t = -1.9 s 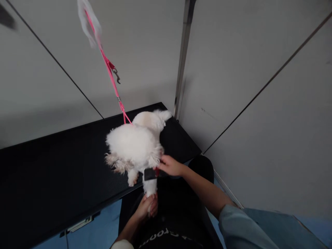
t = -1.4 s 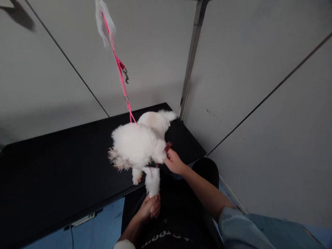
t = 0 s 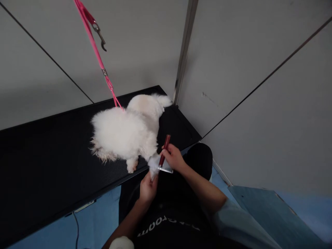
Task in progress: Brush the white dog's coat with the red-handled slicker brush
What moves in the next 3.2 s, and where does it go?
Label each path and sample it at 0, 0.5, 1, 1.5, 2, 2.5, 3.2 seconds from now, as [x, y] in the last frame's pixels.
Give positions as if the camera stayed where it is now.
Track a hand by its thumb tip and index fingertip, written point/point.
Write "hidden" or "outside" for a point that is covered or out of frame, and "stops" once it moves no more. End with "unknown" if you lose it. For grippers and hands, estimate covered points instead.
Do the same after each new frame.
red-handled slicker brush: [163, 158] [166, 156] [165, 153] [157, 169] [162, 137] [152, 168] [165, 153]
left hand: [156, 176]/[157, 174] [158, 176]/[158, 177] [159, 177]/[157, 177] [156, 183]/[158, 183] [155, 187]/[157, 186] [157, 184]/[155, 183] [156, 180]/[155, 180]
right hand: [162, 153]/[161, 151] [165, 151]/[164, 149] [163, 152]/[162, 150] [159, 154]/[158, 152] [158, 142]/[157, 140] [155, 154]/[155, 152] [161, 153]/[161, 152]

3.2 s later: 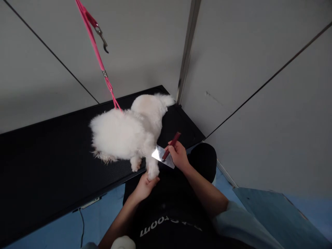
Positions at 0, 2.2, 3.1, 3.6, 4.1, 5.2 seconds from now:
red-handled slicker brush: [167, 152] [154, 178] [148, 157] [151, 151] [149, 153] [155, 182]
small white dog: [130, 130] [131, 129] [133, 126] [133, 125] [133, 125] [133, 121]
left hand: [159, 178]/[158, 178] [136, 167]/[138, 172] [129, 172]/[134, 182] [129, 171]/[136, 177] [132, 174]/[137, 173] [126, 139]/[123, 137]
right hand: [164, 152]/[163, 151] [150, 173]/[151, 176] [144, 155]/[146, 153] [146, 154]/[146, 153] [145, 153]/[146, 152] [153, 174]/[155, 174]

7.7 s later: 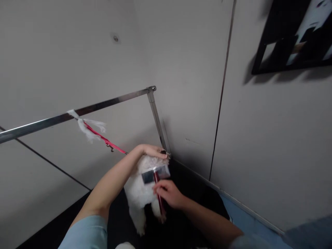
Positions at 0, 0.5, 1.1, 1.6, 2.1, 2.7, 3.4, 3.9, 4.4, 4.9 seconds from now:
red-handled slicker brush: [157, 181] [165, 193] [154, 191] [154, 190] [149, 210] [150, 189] [152, 189] [152, 209] [148, 227] [148, 199]
small white dog: [145, 183] [149, 185] [146, 181] [145, 182] [145, 188] [143, 187] [141, 188] [141, 192] stops
left hand: [168, 159]/[166, 161] [167, 169]/[167, 167] [166, 160]/[164, 161] [164, 164]/[163, 165] [161, 166]/[160, 166] [157, 169]/[158, 167] [154, 166]/[153, 166] [156, 167]/[154, 169] [154, 173]/[154, 169] [151, 173]/[151, 169]
right hand: [154, 193]/[152, 194] [160, 210]/[159, 212] [153, 205]/[151, 207] [152, 198]/[152, 202] [148, 214]/[153, 210] [145, 210]/[148, 209] [146, 211]/[148, 210] [148, 216]/[149, 216] [148, 230]/[148, 229] [143, 222]/[146, 223]

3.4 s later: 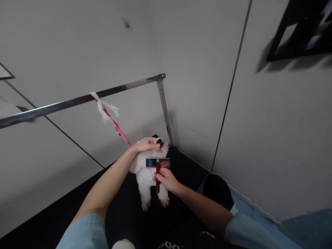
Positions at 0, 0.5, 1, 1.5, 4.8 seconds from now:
red-handled slicker brush: [158, 169] [158, 184] [154, 197] [154, 177] [160, 169]
small white dog: [149, 165] [150, 169] [149, 169] [148, 169] [151, 174]
left hand: [161, 148]/[160, 149] [162, 149]/[161, 152] [161, 154]/[161, 152] [158, 154]/[158, 152] [164, 149]/[164, 149]
right hand: [153, 185]/[154, 185] [154, 189]/[155, 190] [154, 199]/[154, 199] [150, 193]/[152, 195] [157, 185]/[158, 184]

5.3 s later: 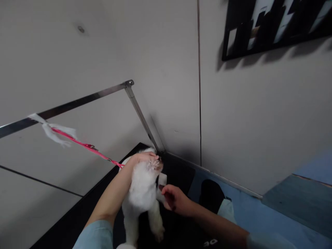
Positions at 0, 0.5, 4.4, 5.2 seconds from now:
red-handled slicker brush: [165, 191] [163, 167] [158, 161] [167, 154]
small white dog: [141, 188] [141, 184] [133, 181] [132, 185]
left hand: [159, 158]/[156, 162] [155, 160]/[154, 163] [151, 159]/[149, 162] [147, 157]/[140, 164]
right hand: [162, 205]/[161, 195] [170, 162]/[171, 162] [165, 155]/[165, 159] [167, 152]/[168, 155]

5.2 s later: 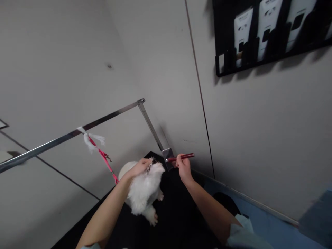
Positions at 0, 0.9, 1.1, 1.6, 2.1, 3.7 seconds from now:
red-handled slicker brush: [173, 159] [164, 163] [183, 149] [147, 194] [148, 206] [151, 187]
small white dog: [142, 185] [143, 186] [144, 186] [139, 186] hidden [141, 178]
right hand: [172, 156]/[173, 160] [168, 156]/[169, 156] [179, 151]/[182, 152] [165, 195]/[148, 201] [150, 205]/[149, 205] [152, 191]/[154, 194]

